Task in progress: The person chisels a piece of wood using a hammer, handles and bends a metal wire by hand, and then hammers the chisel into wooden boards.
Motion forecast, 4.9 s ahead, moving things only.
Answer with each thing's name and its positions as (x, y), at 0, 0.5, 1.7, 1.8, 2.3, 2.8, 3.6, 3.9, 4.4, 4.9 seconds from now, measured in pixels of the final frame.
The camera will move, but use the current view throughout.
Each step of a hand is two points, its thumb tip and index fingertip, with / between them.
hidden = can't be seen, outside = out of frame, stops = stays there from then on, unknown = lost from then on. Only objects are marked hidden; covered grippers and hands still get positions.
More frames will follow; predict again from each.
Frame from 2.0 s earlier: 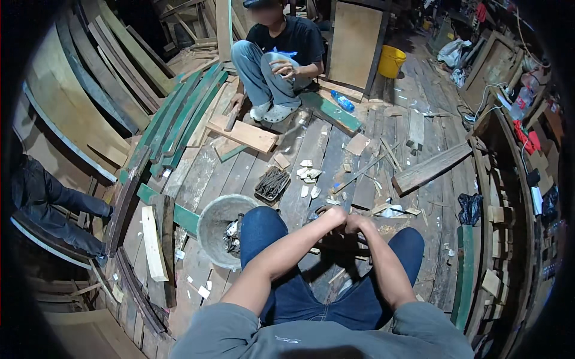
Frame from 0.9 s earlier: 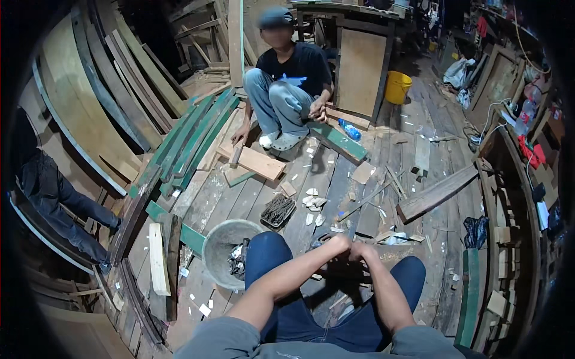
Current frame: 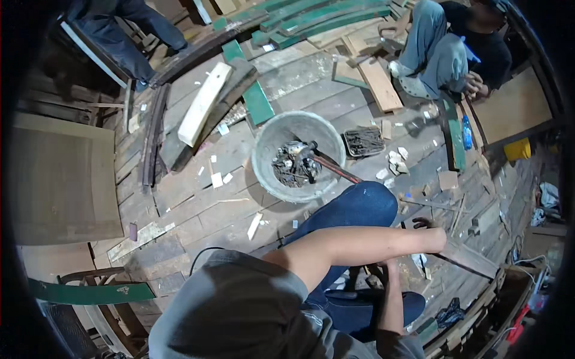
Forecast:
left hand: (423, 247)/(424, 245) (427, 250)/(428, 247) (457, 226)/(432, 219) (455, 220)/(430, 216) (261, 201)/(250, 206) (292, 145)/(274, 171) (296, 122)/(279, 144) (256, 163)/(247, 188) (203, 161)/(207, 187) (171, 173)/(184, 203)
right hand: (377, 246)/(386, 236) (376, 248)/(385, 237) (457, 283)/(459, 278) (447, 306)/(448, 302) outside outside/(431, 357) outside outside outside (477, 347)/(467, 350)

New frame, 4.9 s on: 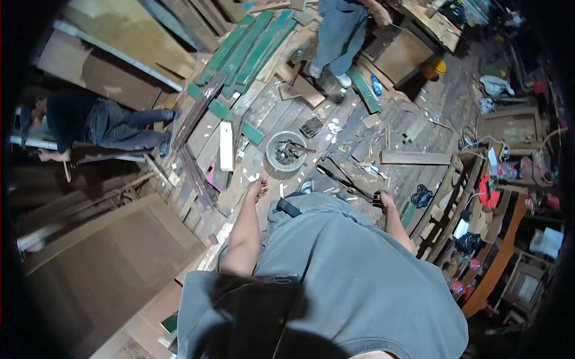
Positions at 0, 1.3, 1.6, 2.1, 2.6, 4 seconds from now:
left hand: (262, 176)/(267, 182) (282, 142)/(280, 148) (343, 124)/(341, 131) (301, 127)/(303, 134) (278, 139)/(282, 144) (284, 150)/(285, 156)
right hand: (378, 191)/(375, 193) (368, 196)/(365, 196) (381, 206)/(376, 202) (376, 221)/(371, 220) (377, 199)/(372, 199) (373, 222)/(368, 221)

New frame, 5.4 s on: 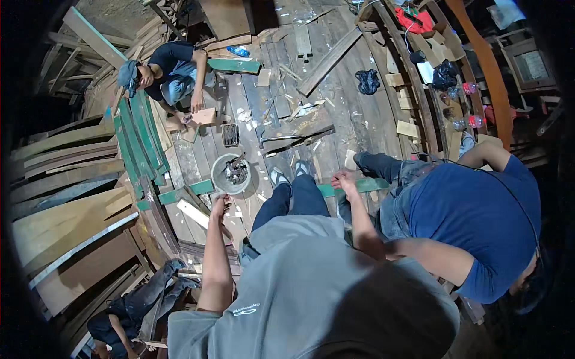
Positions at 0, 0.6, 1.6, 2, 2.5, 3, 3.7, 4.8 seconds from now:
left hand: (224, 193)/(228, 195) (250, 133)/(252, 137) (266, 111)/(262, 110) (266, 103)/(260, 102) (267, 101)/(262, 100) (264, 102)/(260, 101) (267, 103)/(262, 102) (287, 100)/(283, 97)
right hand: (337, 173)/(335, 175) (300, 128)/(304, 129) (275, 122)/(275, 120) (277, 112)/(277, 110) (282, 115)/(282, 111) (279, 112)/(280, 108) (283, 120)/(283, 116) (286, 128)/(287, 124)

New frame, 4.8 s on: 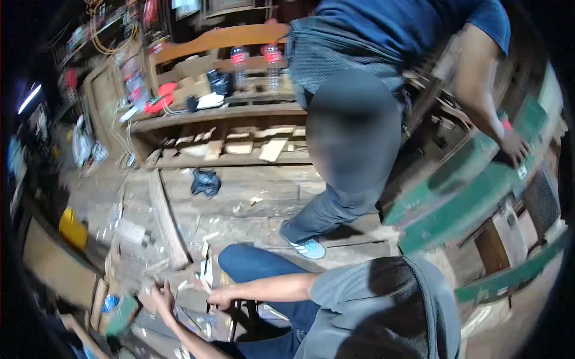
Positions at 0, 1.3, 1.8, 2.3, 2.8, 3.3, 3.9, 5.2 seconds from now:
claw hammer with dark handle: (233, 325) (232, 332) (233, 335) (234, 330) (216, 317) (221, 312) (208, 321) (219, 324)
left hand: (166, 283)/(161, 286) (167, 296)/(163, 299) (170, 295)/(168, 299) (169, 292)/(167, 296) (165, 293)/(163, 299) (160, 300)/(158, 305) (146, 314)/(146, 320) (140, 310)/(141, 314)
right hand: (220, 308)/(215, 303) (249, 317)/(244, 310) (247, 319)/(244, 318) (242, 319)/(239, 314) (227, 315)/(231, 310) (231, 313)/(237, 309) (224, 319)/(228, 313) (236, 325)/(244, 320)

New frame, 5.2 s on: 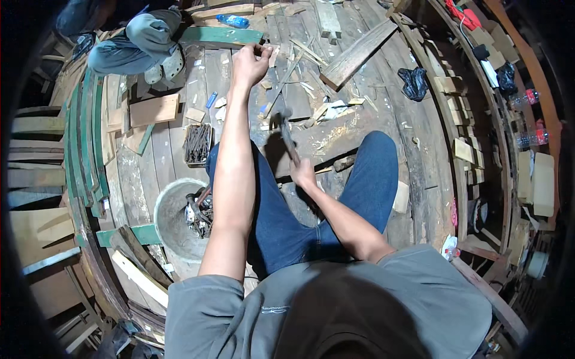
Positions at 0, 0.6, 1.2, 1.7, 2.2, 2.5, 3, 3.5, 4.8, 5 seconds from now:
claw hammer with dark handle: (289, 142) (297, 157) (323, 101) (358, 82) (387, 133) (354, 173) (324, 128) (357, 156) (332, 110) (327, 107)
left hand: (269, 48)/(260, 51) (281, 50)/(272, 54) (274, 50)/(263, 53) (284, 63)/(271, 65) (293, 65)/(280, 68) (277, 69)/(267, 72) (276, 71)/(264, 73) (285, 72)/(274, 73) (225, 67)/(222, 69) (229, 88)/(227, 89)
right hand: (289, 159)/(297, 166) (297, 167)/(303, 172) (313, 124)/(315, 136) (356, 102)/(357, 117) (389, 143)/(392, 143) (351, 190)/(356, 186) (329, 144)/(333, 144) (358, 166)/(362, 168) (322, 97)/(324, 106) (316, 99)/(319, 108)

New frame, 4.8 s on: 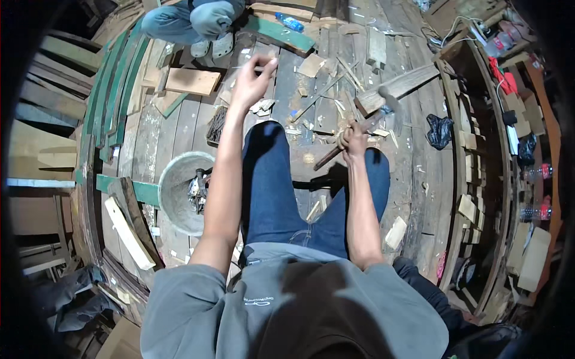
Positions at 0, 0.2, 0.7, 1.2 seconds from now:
claw hammer with dark handle: (358, 133) (354, 129) (345, 137) (356, 146)
left hand: (276, 63)/(272, 64) (275, 83)/(272, 83) (225, 110)/(221, 108) (216, 126)/(218, 126)
right hand: (353, 118)/(352, 128) (346, 119)/(347, 128) (339, 126)/(336, 130) (349, 138)/(351, 148)

